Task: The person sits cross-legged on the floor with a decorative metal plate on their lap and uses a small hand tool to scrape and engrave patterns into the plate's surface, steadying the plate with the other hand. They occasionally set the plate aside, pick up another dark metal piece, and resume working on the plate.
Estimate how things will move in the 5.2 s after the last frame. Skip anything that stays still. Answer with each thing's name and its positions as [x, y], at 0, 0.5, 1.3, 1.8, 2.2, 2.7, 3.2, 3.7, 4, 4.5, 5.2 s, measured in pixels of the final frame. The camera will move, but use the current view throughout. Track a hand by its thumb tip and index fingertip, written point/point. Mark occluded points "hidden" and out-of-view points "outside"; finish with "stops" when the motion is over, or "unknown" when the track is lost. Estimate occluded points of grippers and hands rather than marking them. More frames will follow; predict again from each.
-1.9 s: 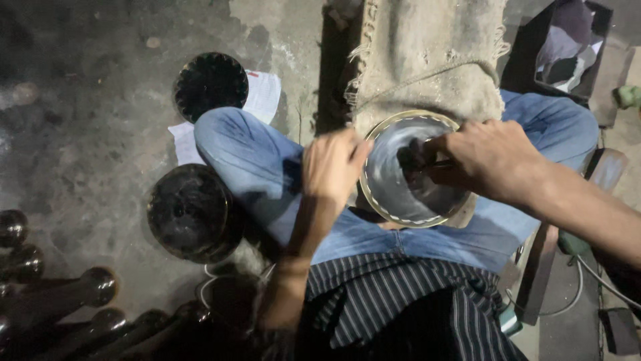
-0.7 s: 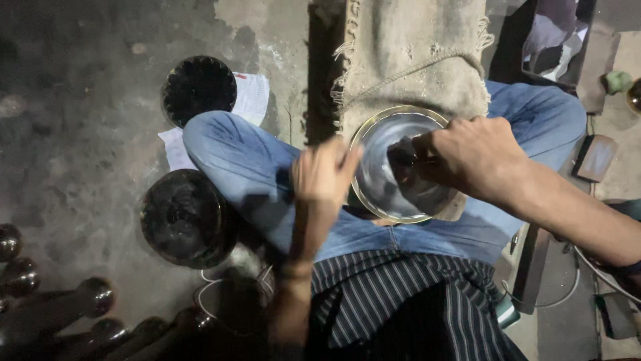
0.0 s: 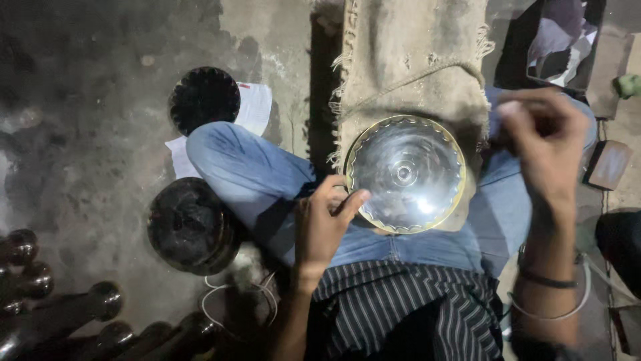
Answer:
black gold-rimmed metal plate: [406, 173] [259, 205] [117, 190] [123, 189] stops
black gold-rimmed metal plate: [187, 223] [187, 223] [187, 223] [191, 221] [189, 223] [121, 226] [408, 176] [416, 178] stops
dark metal divider scribing tool: [456, 158] [510, 134] [509, 124] [507, 121] [509, 128] [530, 137] [529, 177] [458, 188] [452, 191] [452, 189] [442, 182]
left hand: [364, 193]/[348, 182] [197, 188]/[202, 183] [88, 200]/[91, 210] [150, 198]/[147, 205] [165, 208]/[148, 205] [56, 230]/[49, 227] [385, 127]/[383, 122] [422, 196]/[388, 132] [423, 185]/[377, 129] [421, 187]/[370, 127] [410, 179]/[383, 125]
right hand: [505, 106]/[503, 107] [520, 112]/[518, 118] [511, 114]/[514, 115] [508, 115]/[512, 113] [508, 115]/[512, 113] [529, 132]/[531, 133] [519, 189]/[535, 168] [451, 201]/[452, 171] [445, 198]/[453, 181] [451, 204]/[450, 183] [447, 188]/[449, 179]

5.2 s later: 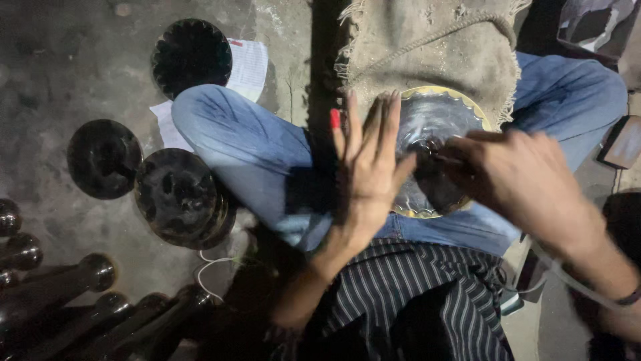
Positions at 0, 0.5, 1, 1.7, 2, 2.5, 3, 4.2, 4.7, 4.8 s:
black gold-rimmed metal plate: [428, 151] [428, 151] [427, 153] [423, 153] [425, 151] [424, 154] [422, 154] [421, 157] [152, 115] [88, 131]
dark metal divider scribing tool: [451, 157] [442, 128] [451, 143] [449, 144] [451, 145] [445, 146] [439, 148] [536, 105] [522, 111] [523, 110]
left hand: [417, 154]/[393, 93] [395, 103]/[393, 96] [393, 111]/[378, 95] [370, 151]/[360, 155] [413, 90]/[407, 87] [375, 132]/[360, 133] [368, 157]/[357, 159] [369, 181]/[347, 164] [130, 162]/[119, 162] [76, 168]/[64, 167]
right hand: [456, 164]/[457, 155] [463, 140]/[470, 120] [461, 161]/[484, 137] [460, 148]/[469, 138] [453, 158]/[456, 137] [452, 155]/[430, 132] [454, 165]/[466, 146] [553, 90]/[546, 92] [540, 94]/[532, 97] [541, 92]/[533, 97]

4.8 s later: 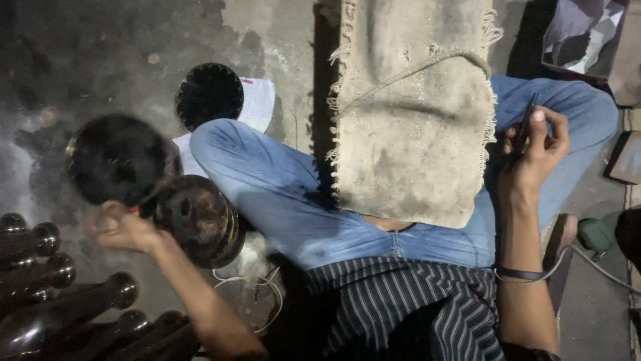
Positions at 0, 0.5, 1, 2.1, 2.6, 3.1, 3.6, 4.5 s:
black gold-rimmed metal plate: [118, 162] [125, 187] [134, 182] stops
black gold-rimmed metal plate: [192, 217] [192, 217] [195, 215] [269, 186] [414, 170] [419, 169] [420, 170] [425, 168]
dark metal divider scribing tool: [524, 128] [519, 130] [517, 130] [541, 160] [473, 186] [463, 185] [461, 183] [460, 180]
left hand: [108, 194]/[99, 194] [107, 214]/[100, 216] [157, 204]/[150, 214] [204, 150]/[208, 143] [409, 154]/[398, 113] [427, 182]/[376, 120] stops
right hand: [540, 111]/[534, 115] [533, 113]/[526, 118] [530, 113]/[527, 114] [526, 171]/[550, 141] [472, 193]/[482, 176] [446, 189]/[450, 170] stops

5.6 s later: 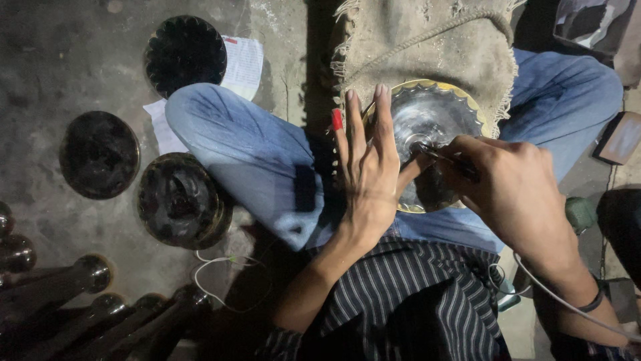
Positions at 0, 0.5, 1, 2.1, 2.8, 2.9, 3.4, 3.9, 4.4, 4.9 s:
dark metal divider scribing tool: [454, 161] [453, 164] [452, 165] [450, 165] [489, 145] [491, 156] [456, 161] stops
left hand: [426, 157]/[377, 88] [428, 154]/[378, 88] [428, 156]/[379, 88] [426, 158]/[381, 89] [398, 135]/[380, 85] [405, 135]/[380, 87] [432, 158]/[380, 88] [435, 156]/[381, 89] [436, 158]/[381, 89] [431, 161]/[382, 90]
right hand: [443, 173]/[451, 161] [442, 175]/[452, 159] [445, 175]/[451, 160] [444, 176]/[453, 163] [481, 150]/[489, 134] [471, 162]/[481, 149] [454, 176]/[448, 153] [452, 176]/[448, 156] [447, 172]/[451, 158] [447, 172]/[453, 160]

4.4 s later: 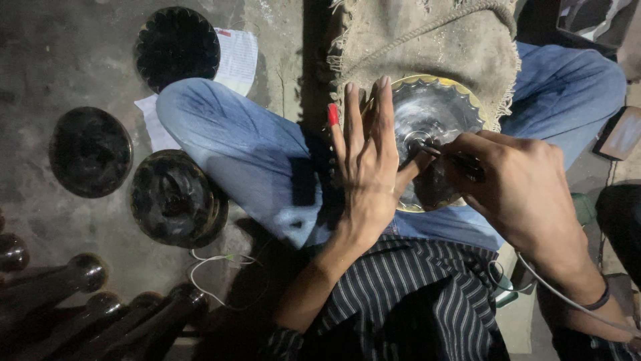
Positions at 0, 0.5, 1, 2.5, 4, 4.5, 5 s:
dark metal divider scribing tool: [456, 158] [456, 159] [457, 159] [486, 167] [521, 116] [540, 104] [475, 116]
left hand: [435, 155]/[379, 84] [430, 158]/[380, 85] [433, 156]/[382, 85] [423, 170]/[411, 82] [429, 168]/[382, 104] [429, 169]/[379, 104] [434, 161]/[378, 98]
right hand: [446, 169]/[450, 155] [446, 169]/[452, 157] [448, 172]/[453, 161] [466, 170]/[486, 155] [536, 111]/[563, 101] [521, 100]/[553, 72] [477, 108]/[512, 80]

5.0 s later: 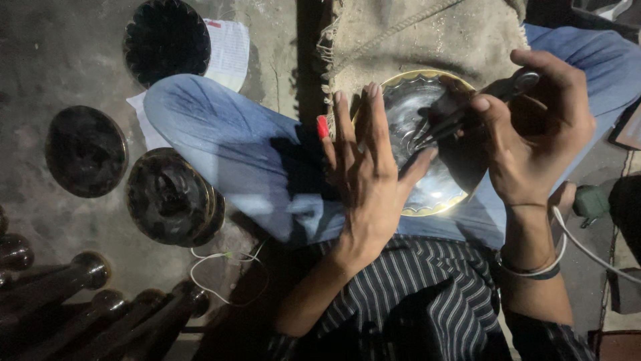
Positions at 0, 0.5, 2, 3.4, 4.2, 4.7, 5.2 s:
dark metal divider scribing tool: [479, 107] [477, 111] [491, 131] [455, 138] [439, 123] [456, 121] [472, 125]
left hand: [436, 155]/[374, 91] [440, 153]/[380, 91] [443, 150]/[385, 91] [438, 148]/[383, 83] [393, 92]/[387, 70] [379, 106]/[373, 93] [381, 110]/[370, 83]
right hand: [481, 98]/[520, 67] [484, 102]/[522, 74] [506, 129]/[547, 114] [491, 150]/[458, 129] [471, 110]/[479, 101] [498, 108]/[504, 94] [469, 147]/[460, 114]

